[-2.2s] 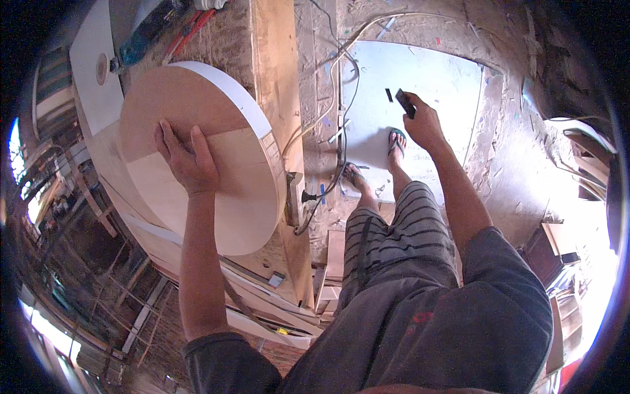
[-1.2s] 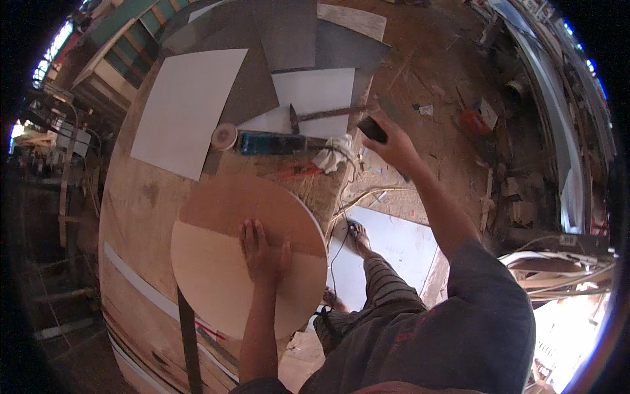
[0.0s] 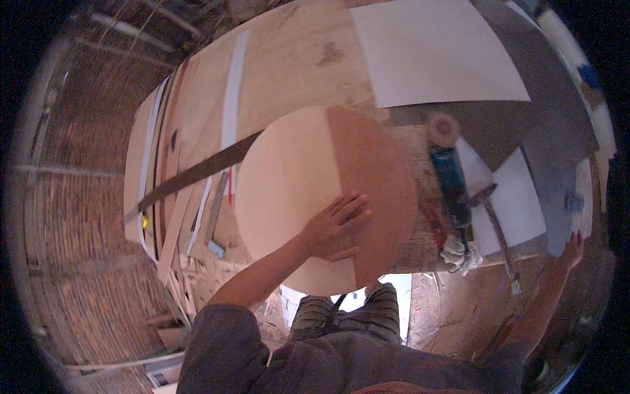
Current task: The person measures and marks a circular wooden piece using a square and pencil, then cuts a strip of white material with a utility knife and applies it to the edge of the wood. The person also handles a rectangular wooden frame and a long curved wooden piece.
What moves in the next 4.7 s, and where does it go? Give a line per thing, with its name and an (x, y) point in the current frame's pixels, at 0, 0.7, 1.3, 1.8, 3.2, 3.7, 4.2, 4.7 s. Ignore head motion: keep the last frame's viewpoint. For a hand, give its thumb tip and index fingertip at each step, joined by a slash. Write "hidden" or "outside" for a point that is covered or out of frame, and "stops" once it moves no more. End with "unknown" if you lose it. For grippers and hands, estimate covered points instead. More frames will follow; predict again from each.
long laminate strip, dark on one side and white on the other: (195, 173) (192, 175) (183, 169) (144, 178) (170, 227) (175, 233) (193, 240) (195, 239)
metal try square: (214, 219) (214, 219) (214, 219) (214, 219) (215, 209) (204, 242) (212, 278) (244, 251)
left hand: (348, 250)/(360, 211) (202, 182)/(190, 159) (192, 178)/(185, 156) (146, 192)/(135, 170) (191, 241)/(183, 215) (197, 247)/(194, 226) (227, 258)/(222, 234) (230, 258)/(226, 234)
right hand: (558, 233)/(560, 226) (443, 344)/(447, 340) (343, 336)/(348, 331) (260, 269)/(265, 263) (216, 241)/(215, 227) (217, 278)/(208, 264) (219, 313)/(230, 312) (240, 270)/(250, 268)

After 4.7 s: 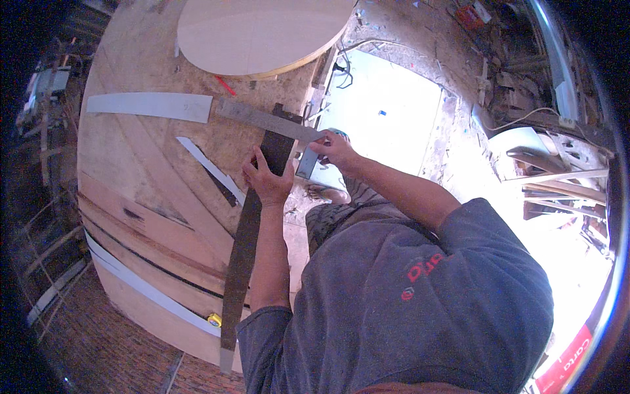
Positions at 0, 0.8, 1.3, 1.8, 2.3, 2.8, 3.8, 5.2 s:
metal try square: (285, 127) (300, 108) (273, 116) (277, 128) (252, 213) (248, 233) (253, 204) (263, 153)
red utility knife: outside outside outside outside outside outside outside (359, 22)
left hand: (291, 162)/(257, 146) (264, 131)/(262, 120) (245, 135)/(244, 135) (199, 187)/(191, 192) (225, 204)/(240, 191) (252, 225)/(262, 218) (260, 189)/(265, 187) (245, 135)/(251, 132)
right hand: (309, 145)/(311, 139) (346, 118)/(340, 114) (304, 124)/(300, 123) (307, 135)/(303, 129) (286, 182)/(281, 174) (266, 116)/(269, 111) (406, 70)/(404, 67) (350, 37)/(348, 36)

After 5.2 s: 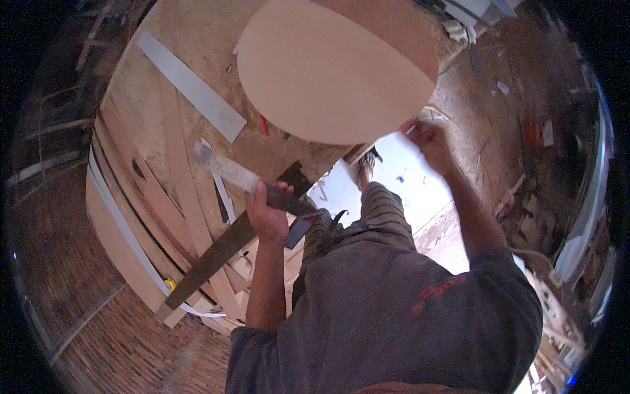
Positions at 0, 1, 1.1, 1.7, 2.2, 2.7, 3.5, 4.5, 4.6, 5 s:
metal try square: (268, 193) (298, 177) (295, 174) (294, 175) (291, 170) (288, 169) (289, 167) (291, 173) (291, 172) (285, 163)
red utility knife: (412, 129) (334, 189) (331, 187) (329, 186) (324, 185) (326, 183) (325, 184) (350, 190) (348, 191) (313, 176)
left hand: (256, 187)/(262, 184) (285, 211)/(263, 191) (284, 212)/(264, 192) (282, 211)/(266, 191) (291, 217)/(270, 195) (309, 215)/(296, 177) stops
right hand: (396, 136)/(395, 133) (321, 193)/(322, 192) (318, 191)/(320, 191) (316, 190)/(321, 188) (312, 187)/(318, 186) (314, 185)/(319, 186) (313, 186)/(316, 184) (351, 193)/(346, 183) (346, 193)/(344, 185) (313, 188)/(313, 173)

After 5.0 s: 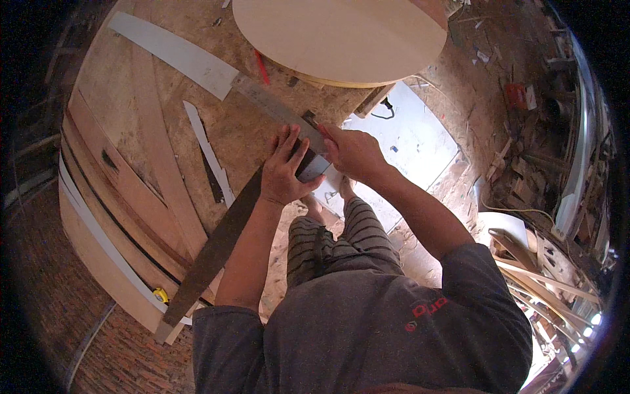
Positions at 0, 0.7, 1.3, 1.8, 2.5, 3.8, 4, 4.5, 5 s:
red utility knife: (324, 133) (320, 132) (348, 157) (324, 129) (321, 129) (383, 176) (369, 141) (323, 130) (319, 130)
right hand: (327, 144)/(324, 128) (325, 143)/(320, 126) (363, 173)/(358, 164) (329, 141)/(324, 123) (325, 142)/(321, 125) (383, 179)/(379, 172) (369, 152)/(368, 140) (327, 147)/(324, 126) (332, 151)/(321, 128)

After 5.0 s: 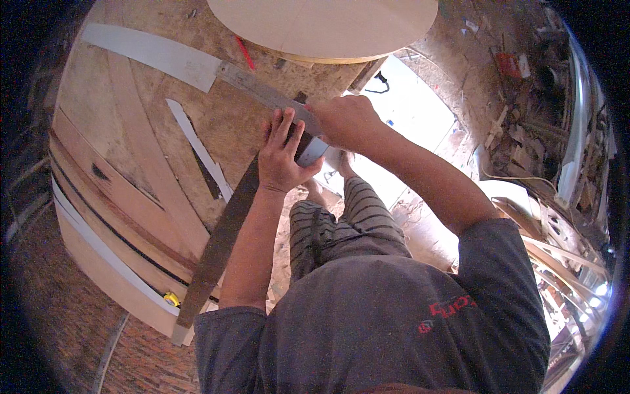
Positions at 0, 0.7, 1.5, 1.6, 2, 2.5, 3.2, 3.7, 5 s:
long laminate strip, dark on one side and white on the other: (244, 193) (243, 193) (243, 194) (242, 194) (244, 195) (244, 198) (242, 213) (234, 231) (295, 253)
metal try square: (283, 104) (290, 106) (284, 106) (283, 105) (282, 103) (294, 106) (383, 57) outside outside
red utility knife: (313, 111) (382, 77) (321, 18) stops
small dark laminate offcut: hidden (303, 98) (303, 101) (302, 101) (305, 100) (381, 106) hidden hidden hidden
left hand: (318, 156)/(305, 118) (318, 157)/(304, 119) (317, 158)/(303, 121) (318, 157)/(303, 121) (319, 156)/(305, 118) (322, 155)/(307, 117) (312, 153)/(303, 116) (325, 160)/(333, 113) (346, 181)/(357, 135)
right hand: (328, 132)/(314, 109) (375, 83)/(369, 67) (316, 119)/(328, 116) (315, 119)/(326, 115) (313, 117)/(322, 113) (379, 121)/(386, 108) (439, 97)/(431, 94) outside (386, 108)/(379, 108)

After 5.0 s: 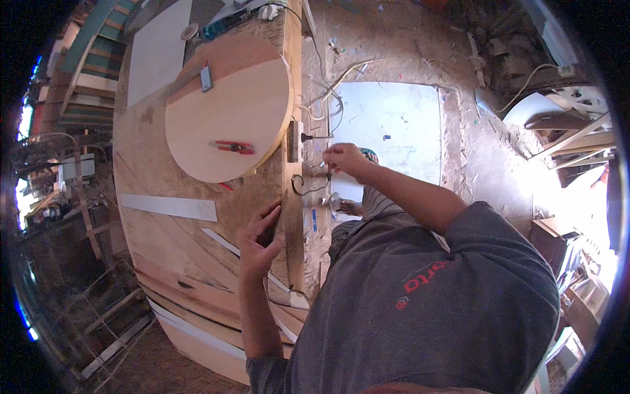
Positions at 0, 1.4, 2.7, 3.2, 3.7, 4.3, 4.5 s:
long laminate strip, dark on one side and white on the other: (270, 286) (296, 239) (310, 179) (315, 161) (307, 152) (278, 186) (270, 239)
left hand: (282, 236)/(279, 206) (297, 285)/(310, 281) (327, 273)/(327, 266) (334, 259)/(334, 251) (356, 258)/(352, 257) (370, 255)/(363, 248) (373, 296)/(357, 276)
right hand: (321, 157)/(321, 158) (294, 133)/(286, 134) (301, 88)/(307, 85) (301, 81)/(301, 84) (283, 67)/(276, 68) (223, 123)/(218, 124) (214, 207)/(216, 210)

